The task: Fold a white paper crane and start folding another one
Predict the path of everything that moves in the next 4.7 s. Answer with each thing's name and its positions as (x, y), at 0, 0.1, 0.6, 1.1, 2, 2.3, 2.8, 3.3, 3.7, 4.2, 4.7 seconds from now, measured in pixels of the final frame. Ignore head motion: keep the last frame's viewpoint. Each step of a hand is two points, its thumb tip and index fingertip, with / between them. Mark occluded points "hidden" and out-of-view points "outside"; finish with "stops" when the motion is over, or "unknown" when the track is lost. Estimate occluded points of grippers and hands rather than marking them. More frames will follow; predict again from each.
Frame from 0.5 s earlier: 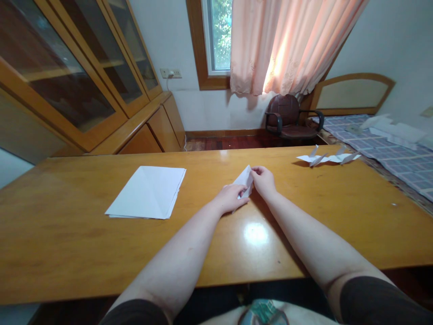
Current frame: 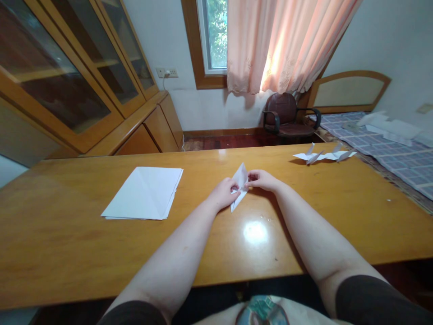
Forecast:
partly folded white paper crane: (239, 187) (239, 186) (238, 186) (236, 187) (234, 182) (232, 185) (230, 185) (229, 186) (228, 186) (231, 192) (230, 195)
left hand: (240, 192)/(239, 192) (242, 192)/(240, 192) (237, 192)/(236, 189) (236, 192)/(234, 188) (235, 181)/(235, 182) (229, 176)/(229, 179) (226, 172)/(226, 182) (222, 173)/(224, 179) (220, 172)/(222, 178) (236, 181)/(231, 170) (230, 174)/(231, 176)
right hand: (246, 185)/(246, 183) (245, 189)/(246, 184) (244, 188)/(245, 184) (238, 186)/(244, 184) (233, 189)/(238, 189) (235, 189)/(239, 189) (234, 189)/(238, 189) (234, 188)/(237, 188) (236, 186)/(238, 187) (235, 187)/(238, 188) (235, 191)/(238, 191)

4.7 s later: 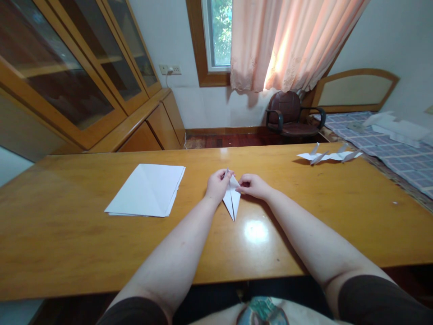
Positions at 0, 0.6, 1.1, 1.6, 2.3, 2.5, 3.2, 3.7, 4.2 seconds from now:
left hand: (232, 172)/(234, 174) (229, 171)/(231, 169) (227, 170)/(229, 172) (232, 172)/(232, 172) (230, 172)/(234, 175) (234, 175)/(235, 173) (235, 186)/(235, 176) (239, 187)/(237, 178) (242, 191)/(243, 179)
right hand: (237, 190)/(240, 189) (238, 188)/(241, 189) (237, 191)/(240, 191) (238, 192)/(242, 192) (238, 193)/(242, 193) (238, 191)/(242, 192) (241, 184)/(245, 185) (240, 181)/(243, 183) (240, 180)/(242, 183)

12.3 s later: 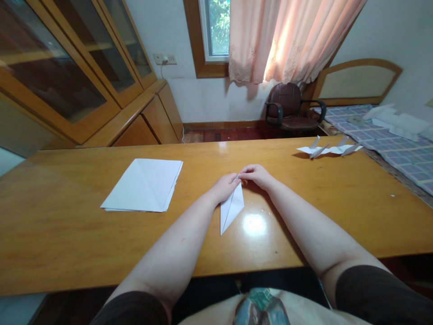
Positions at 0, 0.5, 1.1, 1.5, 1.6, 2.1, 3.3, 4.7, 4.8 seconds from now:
partly folded white paper crane: (232, 202) (235, 196) (235, 186) (236, 187) (236, 186) (237, 186) (236, 186) (233, 185) (230, 184)
left hand: (241, 180)/(244, 182) (243, 184)/(240, 181) (233, 177)/(234, 174) (234, 178)/(235, 173) (234, 179)/(234, 169) (234, 183)/(237, 176) (241, 191)/(235, 174) (232, 187)/(243, 179) (232, 183)/(239, 182)
right hand: (240, 177)/(240, 177) (242, 171)/(243, 171) (239, 178)/(241, 179) (237, 179)/(242, 182) (237, 179)/(243, 182) (238, 178)/(242, 175) (235, 181)/(240, 165) (241, 176)/(234, 170) (240, 178)/(235, 176)

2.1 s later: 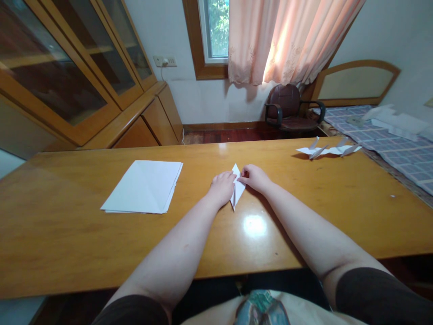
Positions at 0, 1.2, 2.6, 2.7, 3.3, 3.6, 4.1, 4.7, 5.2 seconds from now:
partly folded white paper crane: (237, 187) (237, 187) (233, 186) (230, 185) (218, 182) stops
left hand: (234, 183)/(237, 177) (241, 192)/(235, 175) (232, 188)/(243, 180) (232, 184)/(239, 183) (235, 183)/(232, 183) stops
right hand: (239, 179)/(242, 176) (235, 182)/(240, 166) (241, 177)/(235, 171) (241, 179)/(235, 177) (242, 178)/(243, 180) (242, 180)/(242, 181) (242, 183)/(241, 182) (242, 183)/(241, 181) (247, 177)/(243, 176)

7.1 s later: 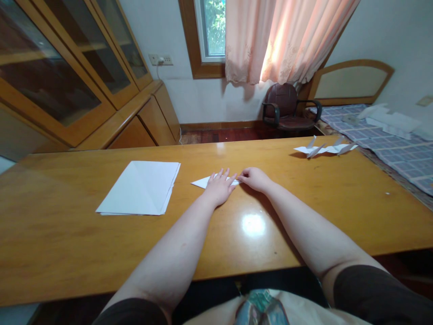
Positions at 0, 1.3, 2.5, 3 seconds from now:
partly folded white paper crane: (215, 182) (231, 183) (241, 202) (239, 203)
left hand: (235, 186)/(236, 175) (241, 183)/(232, 177) (238, 175)/(240, 175) (237, 175)/(237, 176)

